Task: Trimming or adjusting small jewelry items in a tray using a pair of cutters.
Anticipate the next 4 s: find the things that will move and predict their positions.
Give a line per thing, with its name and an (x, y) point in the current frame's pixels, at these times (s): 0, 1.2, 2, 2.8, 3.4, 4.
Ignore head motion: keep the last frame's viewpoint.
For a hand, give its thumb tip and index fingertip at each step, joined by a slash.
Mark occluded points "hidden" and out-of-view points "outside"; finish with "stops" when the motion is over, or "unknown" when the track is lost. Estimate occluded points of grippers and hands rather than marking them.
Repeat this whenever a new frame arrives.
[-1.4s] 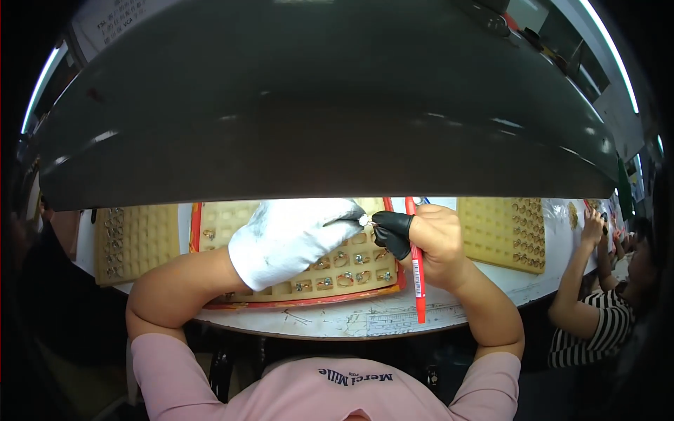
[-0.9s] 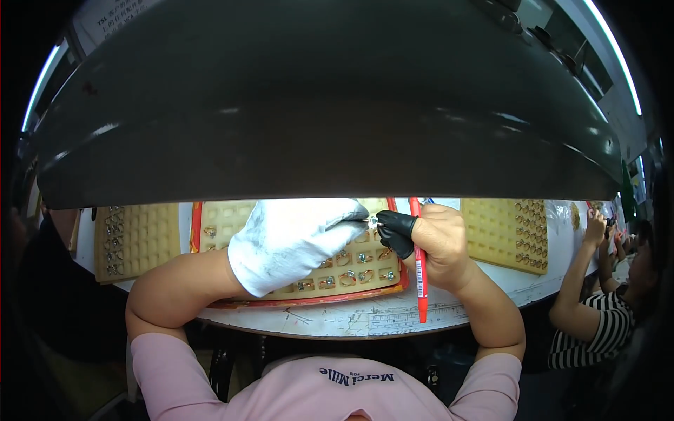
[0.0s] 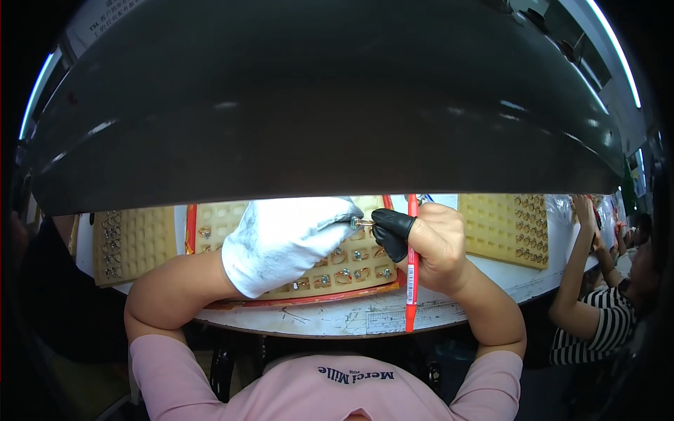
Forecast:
red marker pen: (412, 265) (406, 261) (390, 244) (407, 259) (403, 255) (392, 262)
left hand: (335, 232)/(344, 218) (350, 237)/(356, 220) (355, 222)/(353, 214) (338, 230)/(349, 218) (346, 229)/(352, 224) (352, 238)/(352, 220)
right hand: (383, 240)/(402, 239) (384, 237)/(392, 231) (391, 221)/(385, 215) (382, 231)/(372, 217) (381, 237)/(367, 216) (386, 229)/(387, 226)

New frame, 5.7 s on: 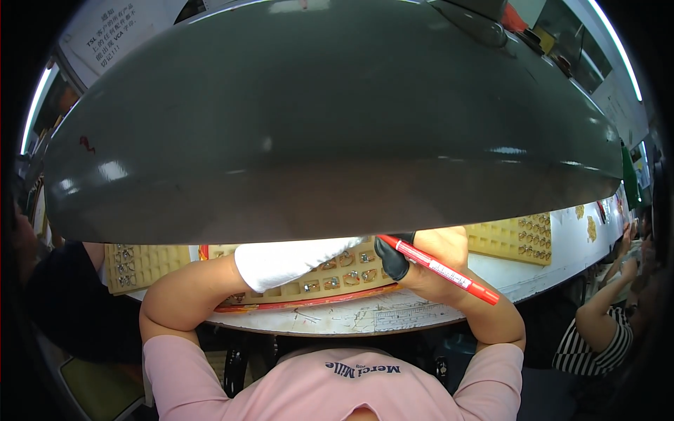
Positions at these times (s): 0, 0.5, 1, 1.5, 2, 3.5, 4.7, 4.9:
red marker pen: (435, 266) (436, 262) (445, 260) (423, 241) (420, 254) (424, 263) (377, 240) (384, 244)
gold ring with stone: hidden hidden hidden (366, 229) (366, 226) hidden (341, 216) (343, 219)
left hand: (360, 237)/(358, 232) (358, 240)/(359, 237) (350, 240)/(358, 232) (358, 243)/(359, 228) (356, 239)/(360, 224) (357, 232)/(365, 214) (328, 221)/(325, 225) (338, 225)/(332, 229)
right hand: (383, 244)/(402, 247) (378, 250)/(387, 238) (386, 236)/(397, 237) (380, 229)/(365, 220) (394, 231)/(380, 213) (388, 229)/(386, 220) (363, 239)/(371, 225) (367, 242)/(372, 226)

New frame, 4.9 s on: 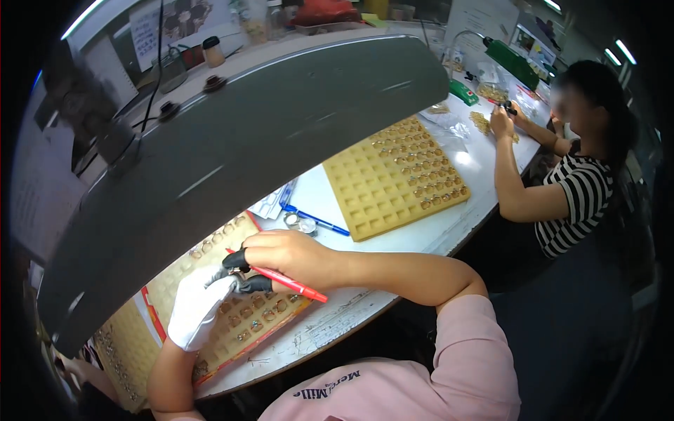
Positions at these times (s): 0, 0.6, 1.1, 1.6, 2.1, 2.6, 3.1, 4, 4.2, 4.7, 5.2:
red marker pen: (278, 277) (304, 267) (303, 266) (310, 255) (308, 253) (310, 261) (312, 261) (304, 272) (307, 271) (318, 249) (315, 255)
gold ring with stone: (235, 274) (256, 265) (254, 263) (254, 266) (254, 267) (258, 269) stops
left hand: (233, 280)/(236, 285) (241, 277)/(261, 272) (243, 274)/(260, 272) (242, 279)/(254, 261) (243, 280)/(254, 262) (242, 277)/(252, 264) (242, 274)/(252, 261) (239, 274)/(252, 264) (239, 273)/(252, 262) (242, 274)/(252, 262) (243, 274)/(255, 269)
right hand: (266, 281)/(257, 268) (269, 268)/(251, 257) (270, 274)/(257, 266) (269, 262)/(258, 255) (266, 260)/(251, 253) (271, 261)/(256, 256) (274, 262)/(260, 255) (266, 273)/(253, 258) (265, 276)/(254, 260) (272, 254)/(269, 259) (273, 269)/(270, 274)

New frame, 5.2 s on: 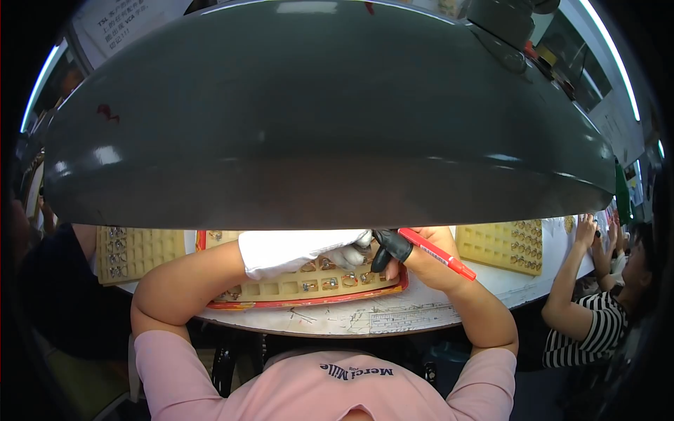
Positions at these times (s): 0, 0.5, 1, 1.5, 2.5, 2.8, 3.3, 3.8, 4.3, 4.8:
red marker pen: (432, 249) (445, 229) (453, 228) (438, 236) (460, 229) (460, 229) (414, 266) (416, 267) (440, 241) (440, 242)
left hand: (362, 228)/(365, 227) (357, 231)/(363, 230) (360, 233)/(364, 221) (354, 243)/(364, 231) (353, 227)/(360, 215) (355, 226)/(361, 215) (356, 230)/(363, 213) (360, 234)/(365, 219) (360, 229)/(367, 220) (361, 227)/(368, 221)
right hand: (383, 238)/(373, 239) (394, 229)/(378, 227) (392, 227)/(386, 224) (387, 235)/(378, 228) (390, 232)/(382, 226) (391, 232)/(380, 227) (390, 248)/(377, 227) (381, 248)/(370, 234) (395, 235)/(383, 236) (394, 235)/(382, 240)

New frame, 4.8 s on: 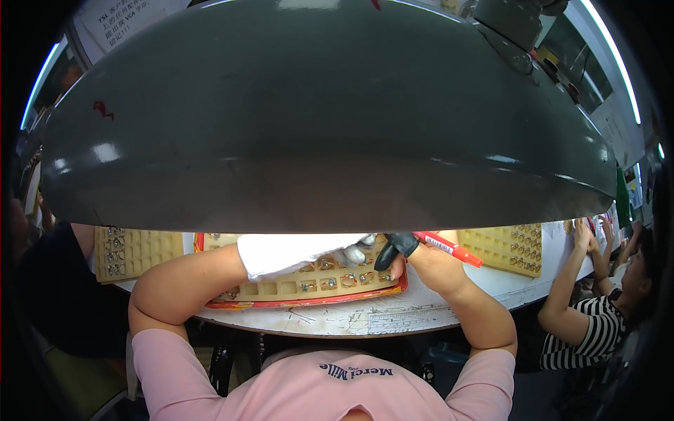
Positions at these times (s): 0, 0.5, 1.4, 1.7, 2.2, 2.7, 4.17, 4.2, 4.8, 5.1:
red marker pen: (440, 243) (439, 244) (456, 267) (448, 271) (449, 271) (425, 252) (413, 262) (413, 262) (428, 251) (428, 252)
left hand: (361, 227)/(368, 221) (359, 227)/(367, 220) (358, 232)/(360, 231) (357, 231)/(360, 234) (354, 233)/(357, 233) (359, 227)/(363, 230) (365, 223)/(374, 226) (366, 220)/(374, 225) (358, 234)/(380, 229) (358, 232)/(381, 227)
right hand: (394, 235)/(382, 240) (389, 238)/(382, 228) (402, 241)/(403, 225) (391, 251)/(398, 229) (390, 252)/(398, 233) (380, 245)/(374, 223) (394, 246)/(386, 233) (395, 248)/(390, 237) (392, 233)/(377, 219) (395, 237)/(381, 221)

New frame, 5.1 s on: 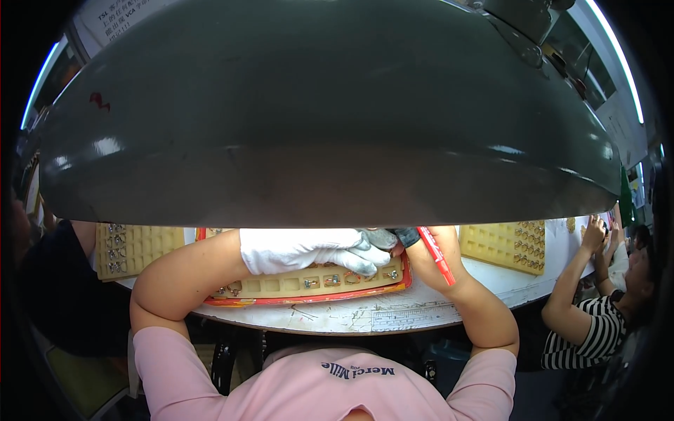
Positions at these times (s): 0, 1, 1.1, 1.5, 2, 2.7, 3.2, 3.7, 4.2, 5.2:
red marker pen: (432, 248) (434, 250) (429, 253) (430, 254) (435, 252) (412, 257) (413, 258) (433, 250) stops
left hand: (361, 229)/(384, 223) (365, 232)/(382, 227) (370, 228)/(381, 228) (365, 227)/(378, 221) (369, 229)/(385, 229) (370, 259)/(378, 241) (370, 253)/(387, 238) (368, 222)/(382, 223) (365, 227)/(378, 227) (362, 232)/(373, 229)
right hand: (399, 233)/(384, 217) (405, 235)/(389, 216) (398, 238)/(385, 218) (403, 236)/(389, 215) (410, 234)/(396, 216) (376, 251)/(372, 218) (376, 246)/(376, 215) (388, 229)/(381, 211) (388, 232)/(381, 214) (392, 234)/(379, 218)

